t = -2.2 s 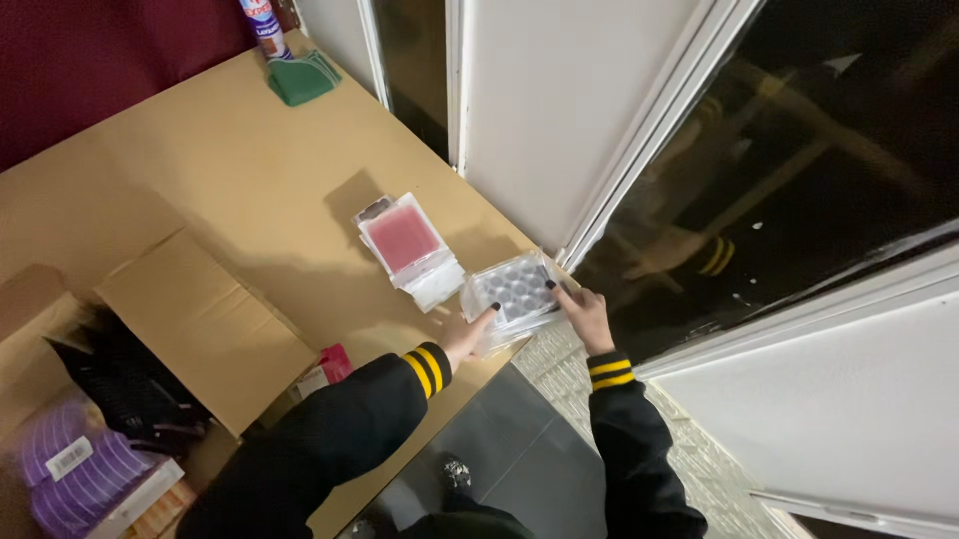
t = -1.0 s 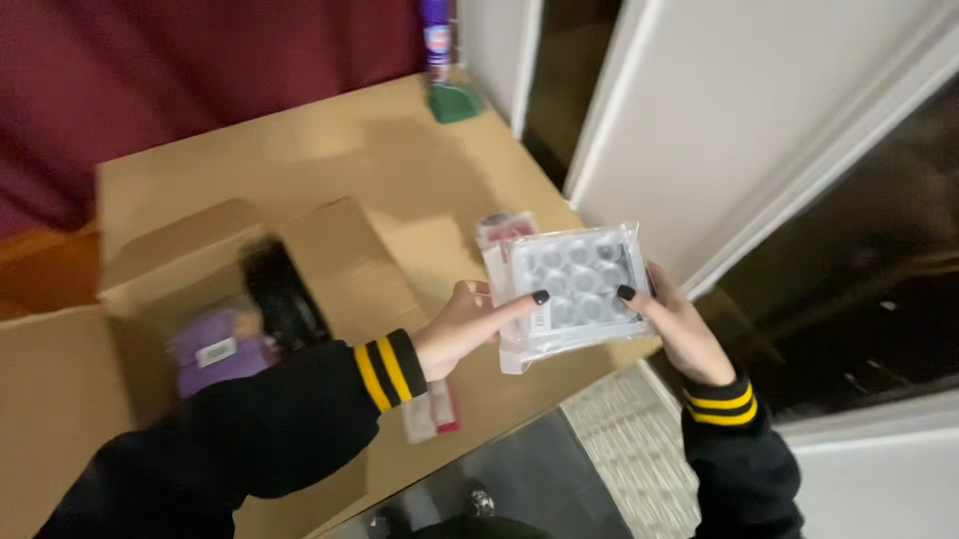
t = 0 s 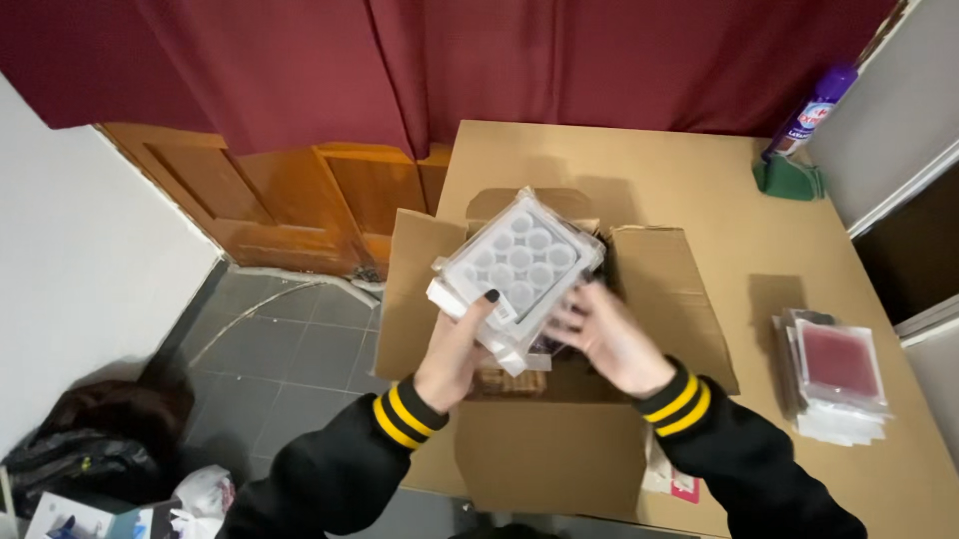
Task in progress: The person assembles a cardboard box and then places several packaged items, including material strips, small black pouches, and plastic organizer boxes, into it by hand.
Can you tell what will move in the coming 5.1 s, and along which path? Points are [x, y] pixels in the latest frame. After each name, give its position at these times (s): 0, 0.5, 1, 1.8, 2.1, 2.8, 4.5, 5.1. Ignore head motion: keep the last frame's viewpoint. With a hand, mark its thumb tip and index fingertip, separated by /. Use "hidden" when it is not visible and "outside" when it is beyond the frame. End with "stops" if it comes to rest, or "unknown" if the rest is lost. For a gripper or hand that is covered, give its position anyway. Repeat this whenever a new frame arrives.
stack of clear plastic organizer boxes: [518, 266] [524, 271] [511, 276] [495, 289] [498, 287] [489, 272] [504, 274] [504, 274]
left hand: [511, 281]/[484, 276] [439, 250]/[466, 272] [504, 233]/[476, 235] [457, 331]/[464, 291] [456, 334]/[465, 294] [454, 334]/[463, 299] unknown
right hand: [579, 276]/[557, 278] [512, 253]/[534, 255] [500, 255]/[526, 256] [480, 276]/[500, 270] [489, 273]/[517, 263] [491, 303]/[477, 264] [810, 369]/[867, 369] [819, 379]/[880, 361]

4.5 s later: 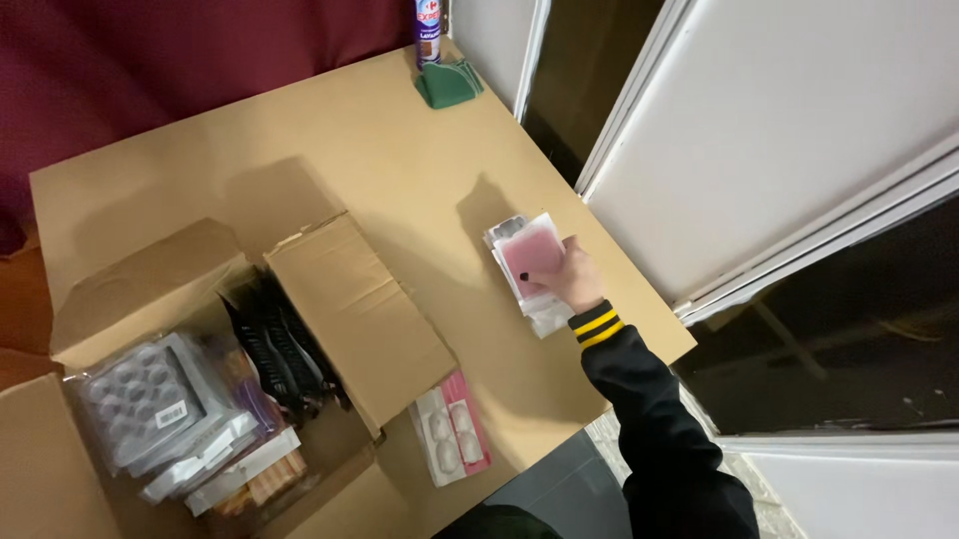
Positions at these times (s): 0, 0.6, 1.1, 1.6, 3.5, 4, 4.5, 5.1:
pink sheet packets: [533, 258] [531, 262] [522, 248] [271, 339] [209, 363] stops
stack of long white packets: [545, 310] [545, 310] [545, 310] [545, 310] [525, 275] [521, 281] [504, 278] [272, 399]
right hand: [523, 278]/[560, 251] [530, 286]/[561, 245] [525, 266]/[523, 244] [279, 352]/[259, 242] [514, 272]/[548, 259] [505, 287]/[538, 267] [497, 276]/[489, 262] [235, 415]/[247, 372]

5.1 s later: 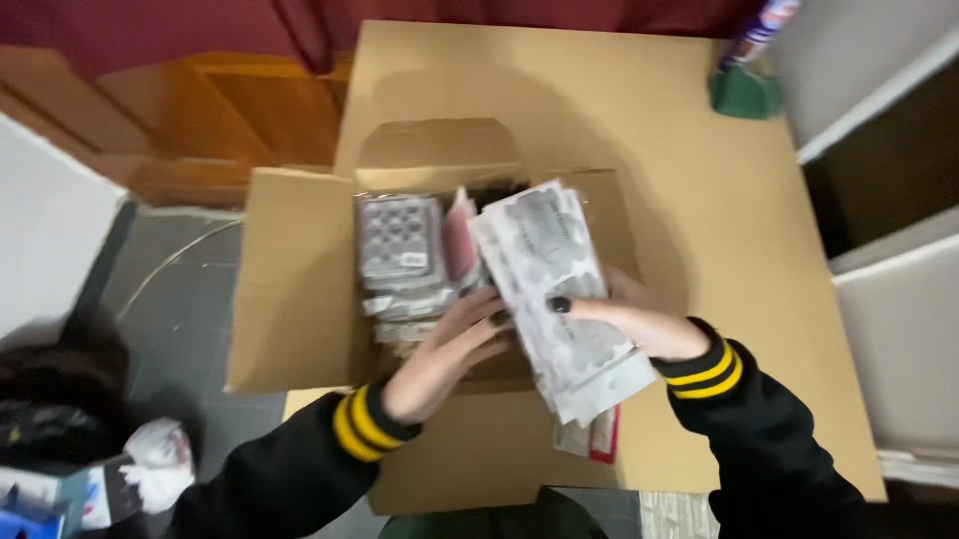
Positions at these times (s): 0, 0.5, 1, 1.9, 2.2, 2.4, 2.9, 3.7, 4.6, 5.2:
stack of long white packets: [560, 299] [426, 310] [405, 305] [452, 329] [457, 342] [450, 354] [441, 360] [459, 348] stops
pink and white blister packs: [589, 434] [589, 434] [589, 434] [589, 434] [589, 434] [589, 434] [589, 434] [589, 434] [589, 395] [617, 407]
left hand: [501, 318]/[497, 293] [420, 275]/[418, 267] [401, 319]/[391, 282] [386, 377]/[392, 290] [393, 384]/[401, 317] [384, 379]/[398, 330] [369, 391]/[390, 360] [399, 382]/[426, 334] [403, 373]/[430, 327] [401, 372]/[426, 326]
right hand: [547, 296]/[542, 265] [445, 320]/[454, 250] [441, 359]/[488, 270] [490, 356]/[500, 290] [481, 366]/[473, 305] [466, 373]/[457, 321] [475, 366]/[454, 322] [574, 332]/[565, 309] [589, 426]/[623, 402] [589, 444]/[654, 434]

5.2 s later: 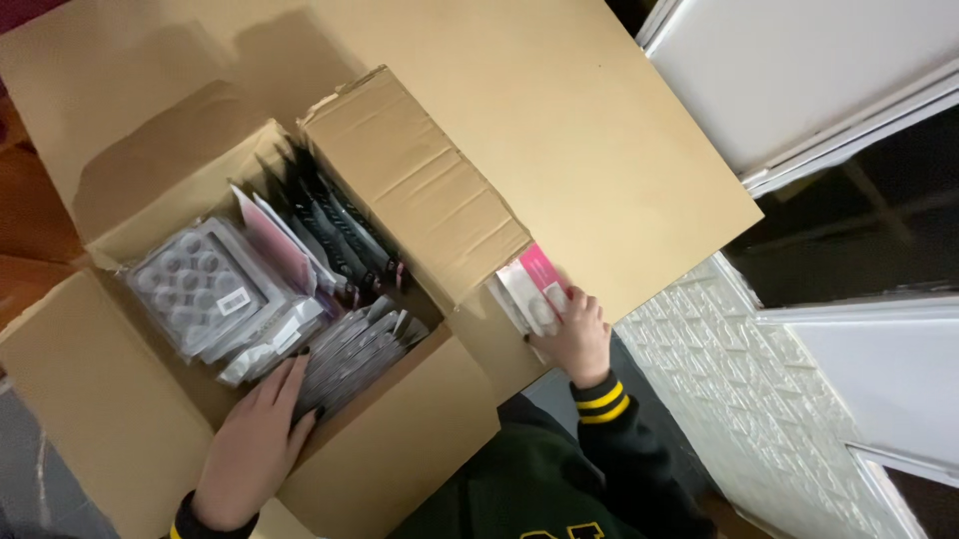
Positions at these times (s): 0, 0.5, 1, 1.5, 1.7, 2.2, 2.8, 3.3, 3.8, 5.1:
pink and white blister packs: [532, 293] [576, 303] [587, 266] [595, 268] [561, 274] [353, 321] [289, 284] [238, 278] [253, 366] [284, 359]
left hand: [312, 415]/[304, 357] [312, 410]/[299, 359] [319, 412]/[303, 359] [322, 413]/[304, 356] [356, 414]/[362, 362] [381, 382]/[353, 324] [280, 384]/[271, 344] [334, 406]/[307, 368] [339, 419]/[305, 375] [302, 425]/[267, 377]
right hand: [529, 339]/[574, 293] [567, 352]/[609, 308] [578, 313]/[616, 279] [589, 307]/[605, 268] [570, 336]/[574, 270] [393, 393]/[390, 299] [333, 325]/[315, 291] [278, 304]/[237, 254] [291, 353]/[274, 338] [344, 321]/[273, 336]

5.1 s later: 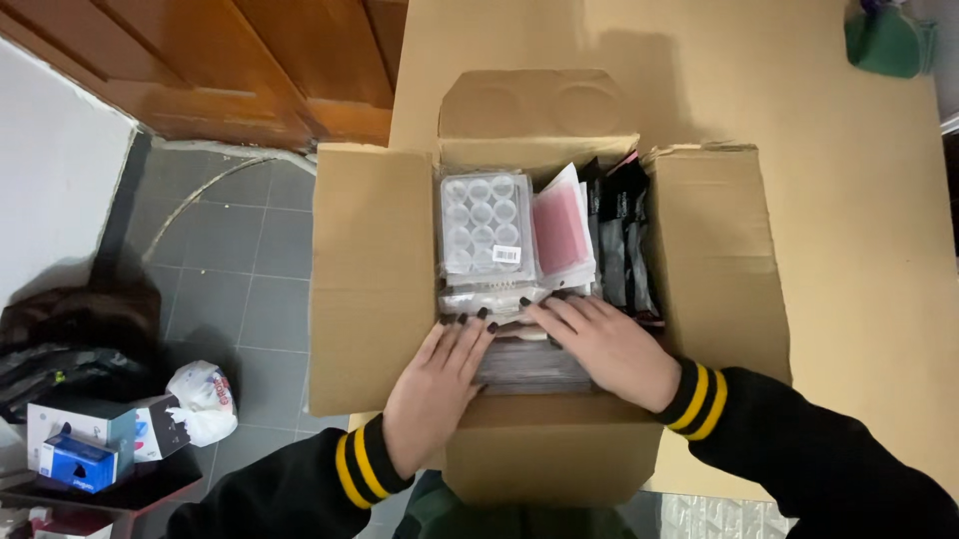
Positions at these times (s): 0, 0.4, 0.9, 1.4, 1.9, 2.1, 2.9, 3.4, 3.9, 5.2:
pink and white blister packs: [506, 325] [528, 324] [528, 324] hidden hidden hidden hidden hidden hidden hidden
cardboard box: [545, 281] [545, 281] [545, 301] [552, 290] [547, 282] [543, 283] [542, 274] [551, 284] [546, 281] [575, 289]
left hand: [483, 388]/[490, 331] [468, 388]/[498, 342] [446, 439]/[475, 415] [466, 364]/[445, 325] [492, 369]/[479, 313] [507, 373]/[487, 312] [533, 379]/[520, 317] [531, 377]/[518, 313] [418, 350]/[365, 308] [545, 355]/[549, 296]
right hand: [582, 336]/[527, 308] [580, 349]/[546, 317] [655, 459]/[633, 412] [671, 371]/[677, 336] [653, 356]/[658, 303] [643, 355]/[644, 305] [610, 145]/[642, 92] [630, 219]/[604, 199] [590, 306]/[579, 242] [741, 342]/[787, 303]

